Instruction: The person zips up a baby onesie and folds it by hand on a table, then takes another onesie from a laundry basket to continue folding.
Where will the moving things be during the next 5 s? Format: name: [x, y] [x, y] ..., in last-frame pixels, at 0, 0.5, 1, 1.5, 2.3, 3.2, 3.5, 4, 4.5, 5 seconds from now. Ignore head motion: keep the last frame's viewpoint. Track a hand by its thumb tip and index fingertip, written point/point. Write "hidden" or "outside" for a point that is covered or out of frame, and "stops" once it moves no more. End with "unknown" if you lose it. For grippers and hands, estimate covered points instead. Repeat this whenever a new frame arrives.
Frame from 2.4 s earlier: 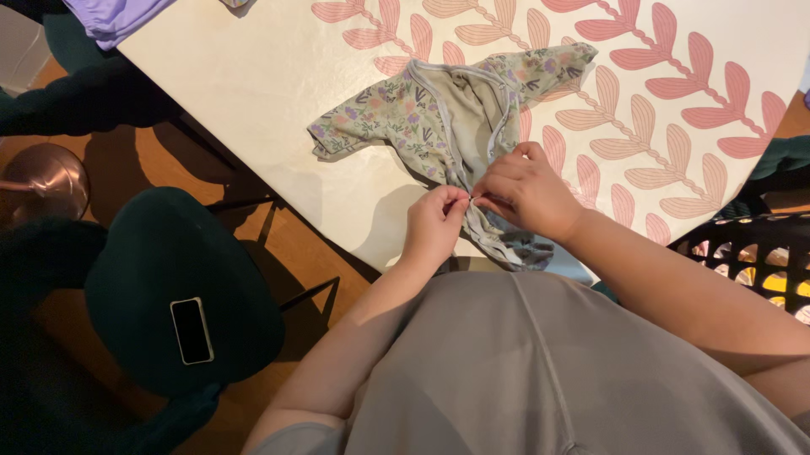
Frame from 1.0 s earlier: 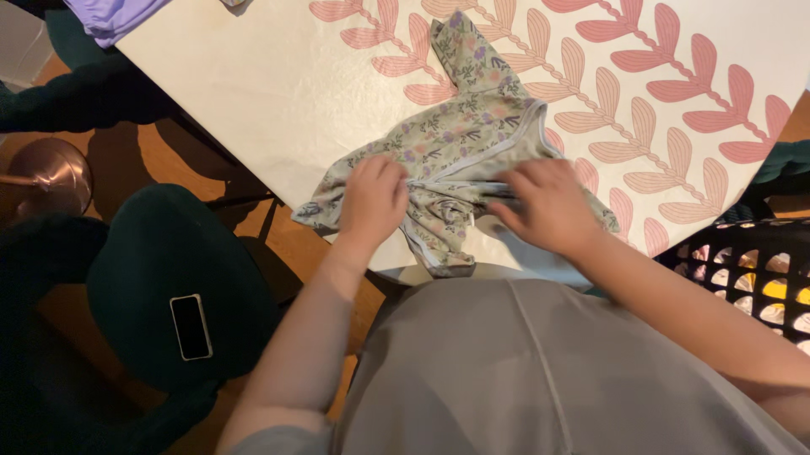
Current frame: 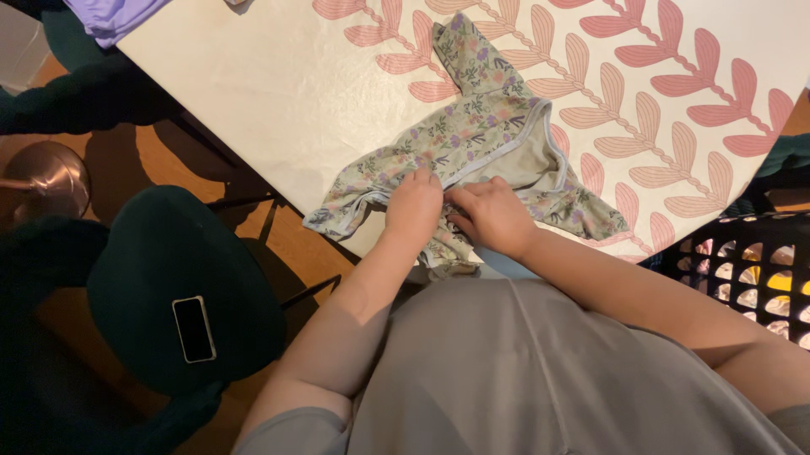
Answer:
green floral baby onesie: [458, 171] [465, 170] [467, 173] [468, 172] [470, 177] [475, 180] [474, 177] [483, 182] stops
left hand: [431, 201]/[432, 187] [444, 192]/[441, 190] [449, 193]/[447, 191] [451, 196]/[450, 195] [441, 208]/[443, 206] [457, 189]/[453, 181] [466, 192]/[459, 183] [473, 198]/[470, 193] [482, 203]/[481, 199] [484, 206]/[484, 201]
right hand: [453, 220]/[449, 204] [463, 208]/[460, 196] [469, 204]/[469, 192] [470, 204]/[463, 187] [488, 216]/[487, 198] [495, 223]/[495, 200] [486, 226]/[483, 209] [497, 230]/[490, 216] [500, 215]/[502, 204] [497, 214]/[500, 205]

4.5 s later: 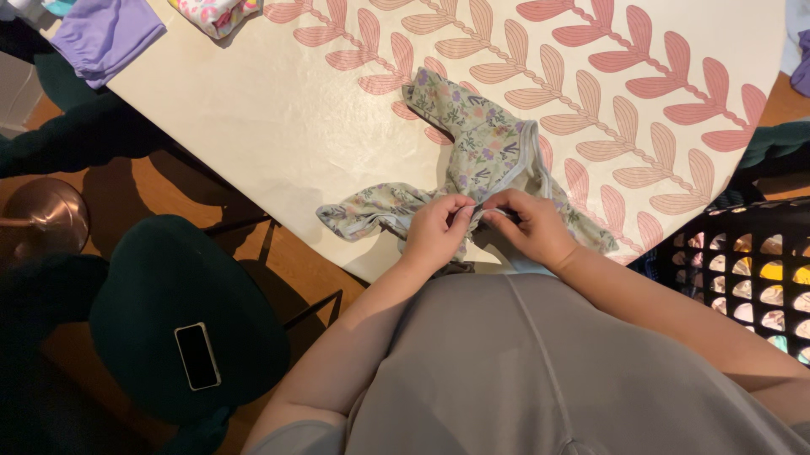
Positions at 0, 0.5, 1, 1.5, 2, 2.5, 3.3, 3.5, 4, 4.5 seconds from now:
green floral baby onesie: [475, 190] [475, 187] [478, 187] [480, 199] [487, 199] [489, 196] [489, 197] [489, 197] [484, 201] [492, 205]
left hand: [469, 209]/[469, 204] [472, 211]/[471, 206] [473, 212]/[471, 210] [469, 224]/[468, 221] [488, 208]/[490, 199] [504, 210]/[501, 205] [508, 213]/[505, 213] [506, 213]/[502, 213] [522, 199]/[513, 193] [526, 196]/[525, 191]
right hand: [488, 219]/[489, 208] [485, 218]/[487, 209] [482, 217]/[480, 206] [505, 224]/[511, 207] [517, 233]/[516, 223] [519, 223]/[523, 213] [517, 217]/[518, 205] [516, 216]/[519, 206] [541, 221]/[548, 205] [548, 212]/[546, 202]

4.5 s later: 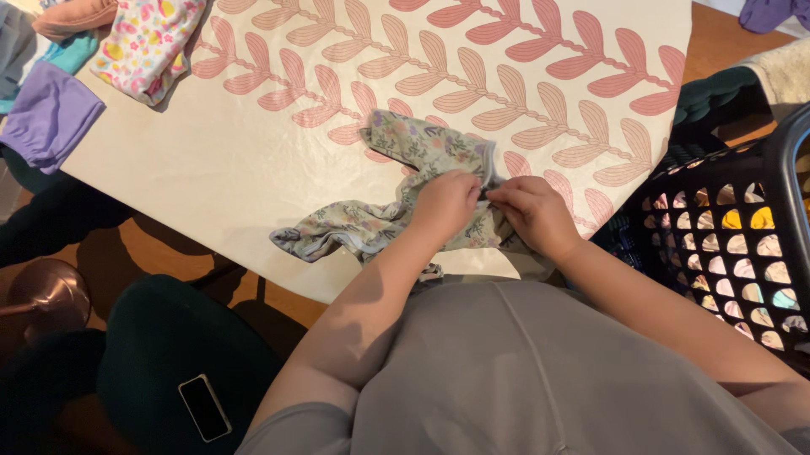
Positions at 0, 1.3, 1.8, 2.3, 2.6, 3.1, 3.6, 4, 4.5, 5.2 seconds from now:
green floral baby onesie: [443, 205] [438, 211] [469, 195] [510, 77] [503, 107] [482, 152] [468, 151] [456, 157] [440, 161] [455, 154]
left hand: [476, 191]/[475, 186] [417, 266]/[375, 253] [372, 253]/[369, 230] [274, 68]/[285, 48] [322, 155]/[332, 134] [371, 231]/[357, 230] [329, 199]/[315, 180] [382, 137]/[390, 113] [310, 171]/[298, 173] [342, 234]/[334, 215]
right hand: [496, 205]/[492, 195] [506, 219]/[535, 172] [610, 184]/[611, 173] outside [724, 144]/[718, 124] [553, 212]/[562, 177] [511, 203]/[518, 168] [474, 153]/[481, 106] [464, 151]/[484, 99] [570, 161]/[579, 145]

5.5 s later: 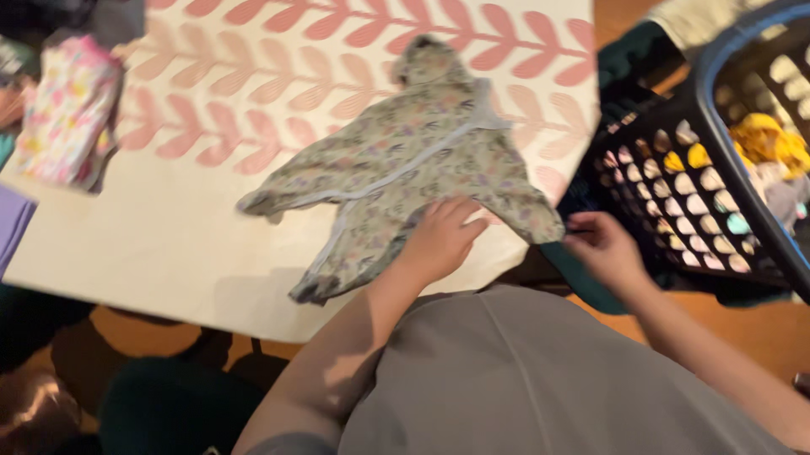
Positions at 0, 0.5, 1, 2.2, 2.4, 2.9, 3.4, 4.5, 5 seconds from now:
green floral baby onesie: [405, 171] [408, 179] [402, 180] [404, 181] [405, 184] [409, 166] [385, 216] [399, 200] [402, 188]
left hand: [470, 235]/[483, 221] [552, 232]/[547, 217] [538, 217]/[532, 221] [527, 206]/[532, 204] [530, 205]/[536, 203] [441, 157]/[438, 155] [375, 74]/[369, 67] [383, 53]/[375, 44] [373, 48]/[366, 43]
right hand: [572, 239]/[575, 221] [554, 226]/[552, 221] [537, 229]/[541, 218] [582, 222]/[581, 232] [558, 234]/[568, 228] [562, 203]/[582, 182] [417, 130]/[413, 107] [396, 42]/[392, 24] [377, 39]/[378, 25]

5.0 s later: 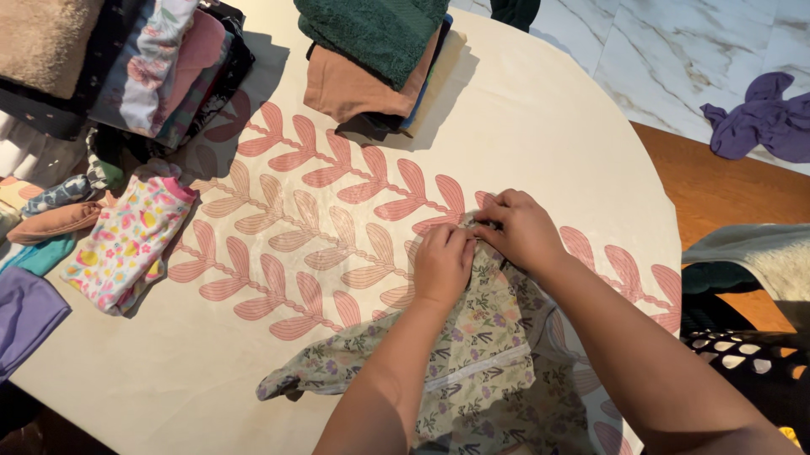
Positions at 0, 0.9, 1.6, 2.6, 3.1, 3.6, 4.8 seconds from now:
green floral baby onesie: [468, 370] [456, 379] [456, 378] [448, 382] [456, 378] [457, 367] [483, 402]
left hand: [473, 242]/[467, 236] [463, 236]/[478, 222] [465, 232]/[476, 220] [477, 206]/[478, 200] [483, 217]/[460, 182] [455, 295]/[451, 267] outside/[382, 454]
right hand: [478, 231]/[482, 217] [496, 226]/[498, 217] [494, 221]/[502, 220] [486, 220]/[499, 209] [492, 199]/[485, 176] [502, 197]/[498, 189] outside

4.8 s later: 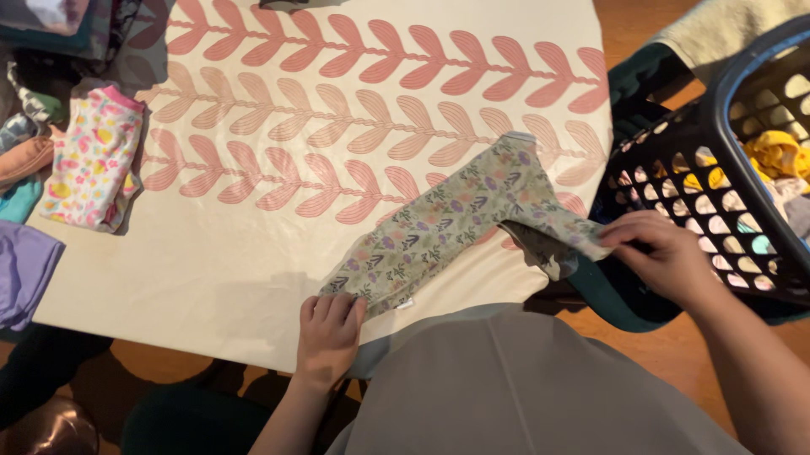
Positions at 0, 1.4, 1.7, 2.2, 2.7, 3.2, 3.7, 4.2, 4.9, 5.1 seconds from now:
green floral baby onesie: [443, 227] [448, 230] [433, 233] [427, 243] [435, 247] [439, 245] [446, 244] [448, 242] [462, 209] [459, 213]
left hand: [356, 316]/[362, 297] [528, 254]/[547, 225] [496, 198]/[503, 186] [449, 194]/[430, 191] [459, 235]/[439, 208] [460, 220]/[451, 212] [456, 215]/[450, 212] [488, 272]/[481, 225] [398, 306]/[400, 282] [396, 312]/[397, 296]
right hand: [615, 251]/[610, 243] [575, 244]/[581, 228] [546, 209]/[552, 161] [513, 202]/[513, 191] [513, 211]/[510, 182] [525, 207]/[524, 188] [504, 241]/[494, 211] [522, 219]/[533, 206] [527, 180]/[540, 147] [529, 175]/[542, 140]

